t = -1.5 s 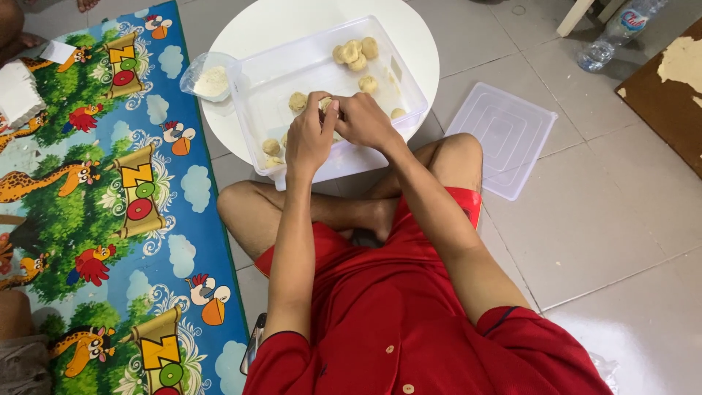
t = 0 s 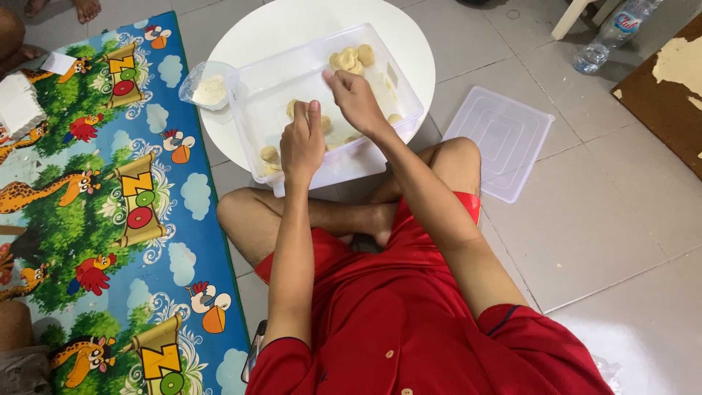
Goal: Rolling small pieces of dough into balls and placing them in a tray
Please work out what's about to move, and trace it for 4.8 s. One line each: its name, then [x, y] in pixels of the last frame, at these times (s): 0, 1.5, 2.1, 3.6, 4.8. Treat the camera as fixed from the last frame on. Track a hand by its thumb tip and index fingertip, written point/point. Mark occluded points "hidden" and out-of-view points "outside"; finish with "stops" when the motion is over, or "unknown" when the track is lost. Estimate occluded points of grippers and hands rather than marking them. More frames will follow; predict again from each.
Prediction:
right hand: [327, 74]/[338, 100] [335, 77]/[329, 82] [365, 49]/[369, 85] [336, 79]/[331, 98] [338, 72]/[340, 109]

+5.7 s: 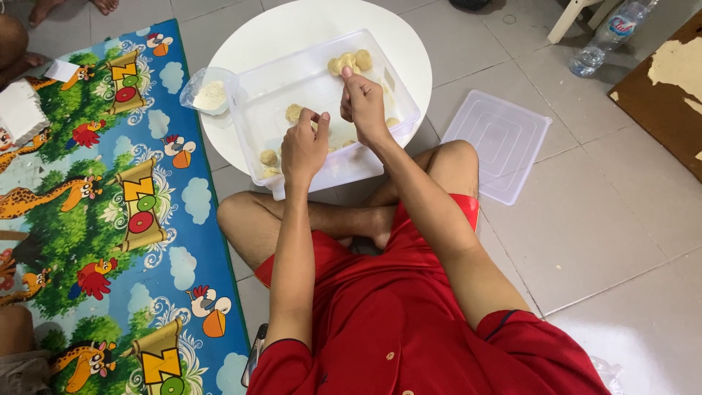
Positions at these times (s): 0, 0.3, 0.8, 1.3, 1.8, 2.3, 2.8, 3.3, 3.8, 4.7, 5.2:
small pale dough ball: [354, 101] [348, 101] [339, 106] [326, 123] [319, 119] [316, 117] [324, 113] [324, 119] [342, 105] [352, 106] [351, 105]
left hand: [325, 117]/[318, 124] [326, 117]/[319, 125] [326, 116]/[320, 122] [340, 136]/[330, 122] [329, 124]/[321, 118] [323, 115]/[304, 113] [326, 122]/[320, 128] [335, 129]/[321, 121] [325, 121]/[311, 102] [324, 120]/[313, 109] [323, 117]/[319, 113]
right hand: [347, 70]/[352, 101] [340, 76]/[342, 103] [330, 77]/[326, 111] [313, 86]/[310, 81] [321, 84]/[315, 97] [303, 122]/[322, 126] [311, 113]/[322, 124] [317, 100]/[318, 119] [330, 79]/[330, 103] [343, 76]/[346, 120] [338, 75]/[345, 118]

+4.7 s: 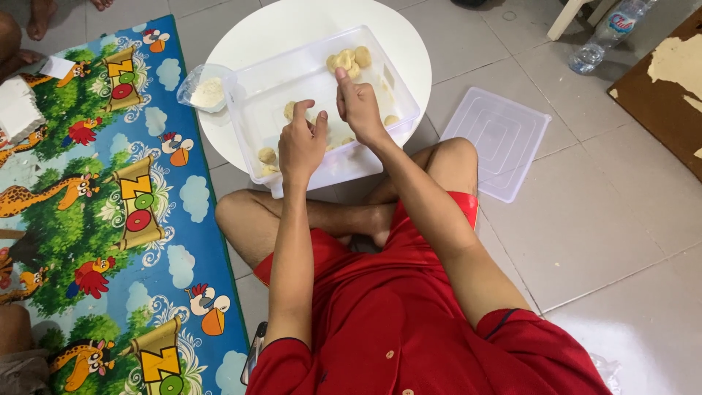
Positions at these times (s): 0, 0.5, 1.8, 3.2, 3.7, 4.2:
small pale dough ball: [350, 102] [349, 102] [342, 99] [348, 106] [327, 119] [323, 117]
left hand: [322, 117]/[311, 105] [321, 113]/[317, 109] [323, 116]/[321, 117] [323, 116]/[321, 119] [336, 125]/[326, 123] [337, 128]/[324, 110]
right hand: [341, 72]/[344, 117] [336, 70]/[344, 114] [327, 84]/[319, 83] [338, 76]/[342, 120] [322, 84]/[327, 114] [321, 84]/[317, 108]

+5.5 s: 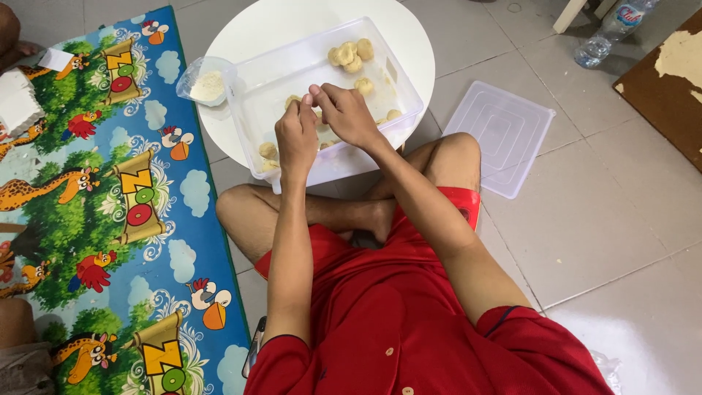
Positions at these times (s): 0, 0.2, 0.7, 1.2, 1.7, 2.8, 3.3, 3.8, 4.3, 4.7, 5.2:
small pale dough ball: [318, 114] [318, 115] [296, 114] [334, 104] [330, 98] [305, 129] hidden hidden hidden hidden hidden
left hand: [306, 96]/[313, 120] [307, 99]/[315, 120] [271, 96]/[294, 92] [283, 93]/[300, 79] [309, 106]/[322, 115] [258, 118]/[288, 93] [299, 149]/[283, 79] [247, 126]/[269, 73] [256, 129]/[288, 85] [260, 121]/[285, 87] [255, 126]/[291, 81]
right hand: [314, 88]/[315, 112] [314, 91]/[316, 112] [307, 104]/[299, 96] [328, 74]/[320, 108] [308, 94]/[307, 100] [287, 156]/[265, 112] [299, 132]/[257, 89] [301, 141]/[265, 100] [301, 130]/[263, 81] [307, 127]/[272, 78] [309, 116]/[272, 55]

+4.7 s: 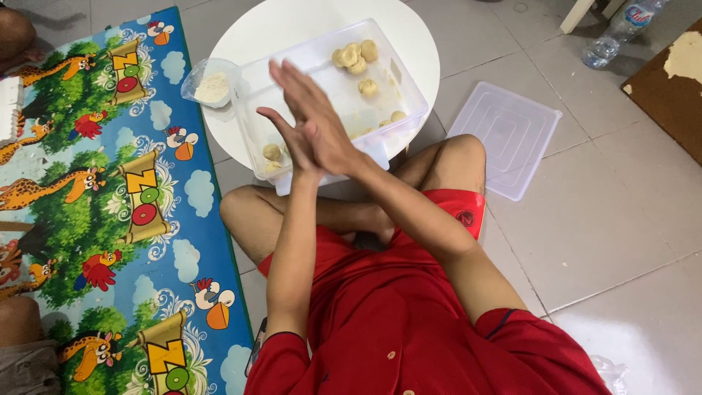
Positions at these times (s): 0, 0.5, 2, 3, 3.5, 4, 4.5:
small pale dough ball: hidden hidden hidden [320, 78] [350, 120] stops
left hand: [263, 121]/[288, 87] [258, 126]/[294, 80] [240, 120]/[264, 69] [292, 82]/[306, 84] [340, 139]/[334, 129] [342, 124]/[329, 117] [336, 119]/[330, 116]
right hand: [309, 127]/[275, 78] [311, 116]/[275, 55] [321, 155]/[288, 95] [315, 92]/[307, 74] [349, 130]/[346, 120] [343, 73]/[347, 45] [348, 41]/[342, 48]

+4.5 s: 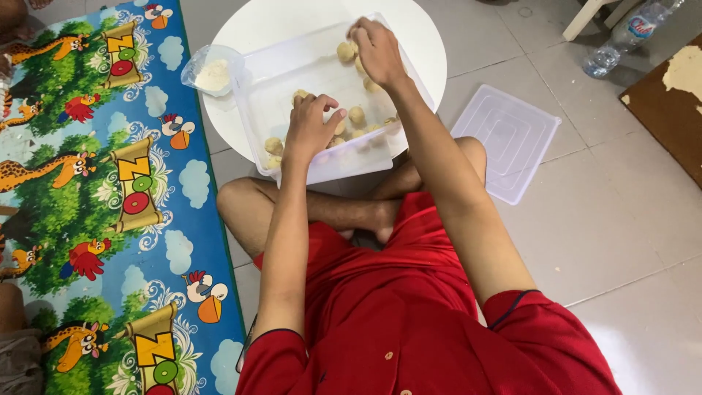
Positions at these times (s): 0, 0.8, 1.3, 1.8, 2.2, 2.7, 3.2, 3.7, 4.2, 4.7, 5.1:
pale yellow dough piece: [346, 52] [346, 52] [335, 63] [337, 54] [347, 52] [350, 57] [344, 71] [359, 64] [364, 61] [356, 63] [354, 70]
right hand: [358, 33]/[351, 40] [354, 56]/[370, 34] [332, 76]/[338, 47] [337, 54]/[342, 50] [333, 20]/[344, 70] [331, 48]/[329, 50] [344, 48]/[332, 67] [353, 34]/[356, 78] [359, 29]/[361, 75] [343, 45]/[333, 53] [342, 43]/[351, 85]

